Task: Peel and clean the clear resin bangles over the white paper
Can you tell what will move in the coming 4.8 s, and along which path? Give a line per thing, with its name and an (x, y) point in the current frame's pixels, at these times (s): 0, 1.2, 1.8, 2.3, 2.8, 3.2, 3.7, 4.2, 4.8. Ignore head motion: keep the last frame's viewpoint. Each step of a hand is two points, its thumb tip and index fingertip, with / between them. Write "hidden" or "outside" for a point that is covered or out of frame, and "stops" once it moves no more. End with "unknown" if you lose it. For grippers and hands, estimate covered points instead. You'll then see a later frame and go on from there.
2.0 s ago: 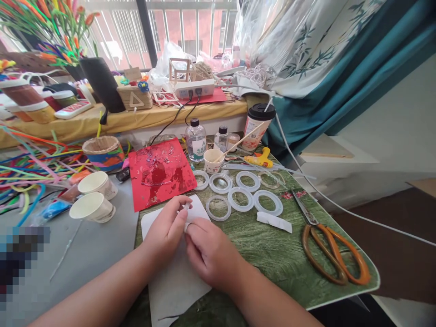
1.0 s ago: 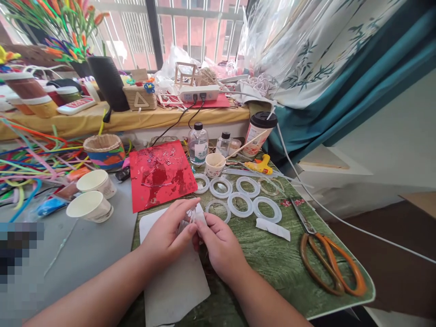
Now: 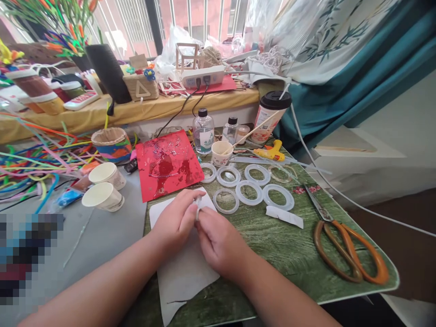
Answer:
clear resin bangle: (198, 210) (199, 205) (184, 201) (200, 209) (199, 209) (205, 208) (204, 208) (205, 213) (201, 215)
small folded white sandpaper piece: (198, 213) (201, 204) (209, 201) (200, 214) (204, 207) (210, 204) (205, 207) (207, 208) (204, 211)
left hand: (198, 205)/(206, 195) (196, 203)/(205, 191) (176, 181)/(191, 183) (197, 205)/(208, 193) (200, 208)/(208, 194) (204, 214)/(209, 192) (197, 203)/(207, 197) (205, 215)/(214, 200) (206, 218)/(215, 198)
right hand: (200, 220)/(199, 231) (204, 217)/(199, 227) (209, 211)/(207, 223) (199, 218)/(202, 228) (202, 217)/(200, 228) (208, 209)/(203, 216) (199, 215)/(199, 225) (205, 203)/(203, 214) (205, 209)/(199, 219)

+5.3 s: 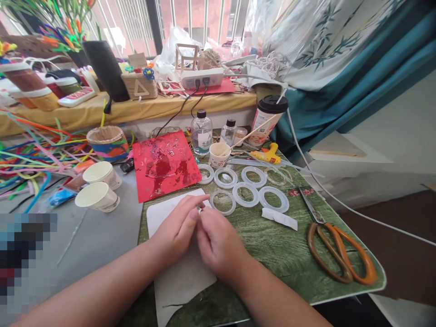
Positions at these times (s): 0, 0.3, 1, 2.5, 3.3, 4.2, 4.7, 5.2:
small folded white sandpaper piece: (200, 210) (201, 209) (204, 207) (211, 202) (207, 209) (205, 203) stops
right hand: (198, 223)/(196, 236) (197, 225)/(195, 237) (203, 209)/(202, 222) (208, 202)/(201, 212) (205, 214)/(207, 230) (205, 205)/(199, 217) (194, 230)/(190, 237) (206, 206)/(201, 219)

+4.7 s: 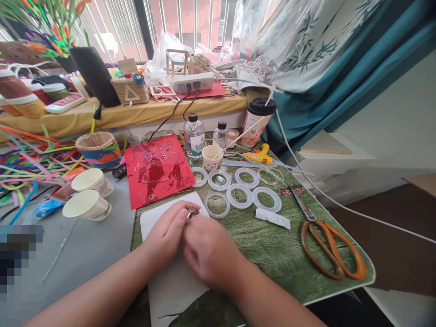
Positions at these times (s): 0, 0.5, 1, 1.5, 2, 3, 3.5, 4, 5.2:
clear resin bangle: (189, 218) (194, 219) (188, 222) (187, 209) (180, 207) (214, 197) (213, 197) (190, 205) (196, 208)
small folded white sandpaper piece: (199, 208) (200, 209) (183, 233) (204, 207) (201, 209) (235, 197) (233, 198) (214, 204) (205, 206)
left hand: (187, 208)/(198, 210) (191, 214)/(201, 201) (187, 202)/(200, 199) (180, 193)/(191, 193) (172, 187)/(184, 202) (176, 188)/(173, 199) (169, 185)/(162, 213) (182, 194)/(184, 200) (195, 218)/(195, 203)
right hand: (187, 235)/(184, 242) (199, 209)/(195, 223) (186, 239)/(189, 252) (203, 208)/(199, 222) (200, 209)/(194, 220) (223, 189)/(227, 199) (223, 190)/(227, 199) (206, 199)/(202, 204) (198, 204)/(193, 208)

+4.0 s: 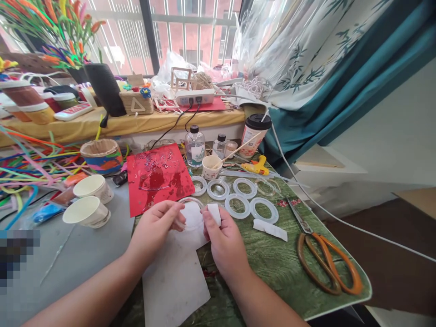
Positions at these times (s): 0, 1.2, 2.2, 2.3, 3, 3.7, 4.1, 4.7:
clear resin bangle: (190, 214) (196, 217) (186, 226) (184, 226) (190, 222) (188, 229) (192, 227) (191, 226)
small folded white sandpaper piece: (213, 213) (204, 215) (192, 221) (188, 222) (192, 222) (192, 226) (199, 218) (195, 219)
left hand: (182, 203)/(183, 209) (194, 227)/(195, 212) (198, 235)/(199, 206) (196, 233)/(197, 207) (189, 224)/(197, 206) (187, 224)/(197, 205) (186, 221)/(195, 211) (188, 219)/(195, 209)
right hand: (206, 209)/(201, 213) (198, 213)/(192, 217) (191, 227)/(191, 242) (189, 232)/(187, 247) (190, 232)/(190, 244) (193, 230)/(191, 243) (196, 228)/(197, 244) (194, 232)/(193, 246)

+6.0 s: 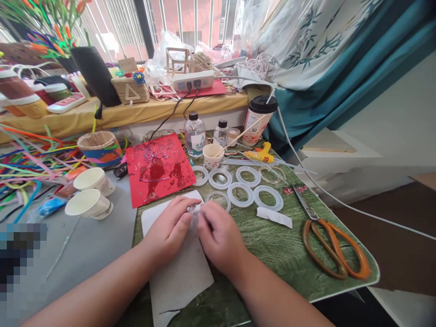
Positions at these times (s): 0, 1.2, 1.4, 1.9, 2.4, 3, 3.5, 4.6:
small folded white sandpaper piece: (197, 209) (203, 206) (200, 206) (185, 230) (195, 213) stops
left hand: (190, 211)/(200, 203) (184, 201)/(196, 191) (192, 213)/(200, 195) (186, 208)/(202, 199) (194, 220)/(201, 193) (192, 218)/(201, 199) (192, 212)/(198, 198) (188, 209)/(199, 200)
right hand: (197, 221)/(197, 234) (200, 208)/(192, 213) (199, 208)/(193, 216) (192, 229)/(195, 244) (196, 221)/(195, 234) (198, 213)/(195, 225) (196, 225)/(195, 238) (190, 219)/(190, 227)

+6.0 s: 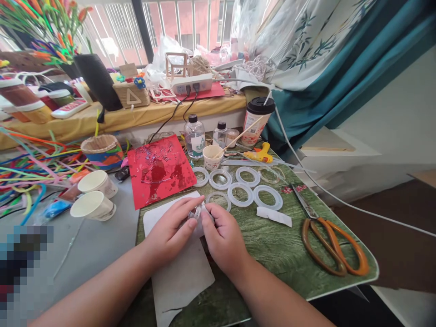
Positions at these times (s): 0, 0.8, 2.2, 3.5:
clear resin bangle: (196, 218) (190, 215) (192, 218) (187, 217)
small folded white sandpaper piece: (201, 210) (192, 221) (193, 217) (198, 215)
left hand: (196, 220)/(204, 199) (188, 210)/(196, 197) (189, 216)/(199, 203) (179, 196)/(195, 195)
right hand: (202, 211)/(200, 224) (192, 226)/(198, 240) (195, 227)/(198, 240) (196, 216)/(194, 227)

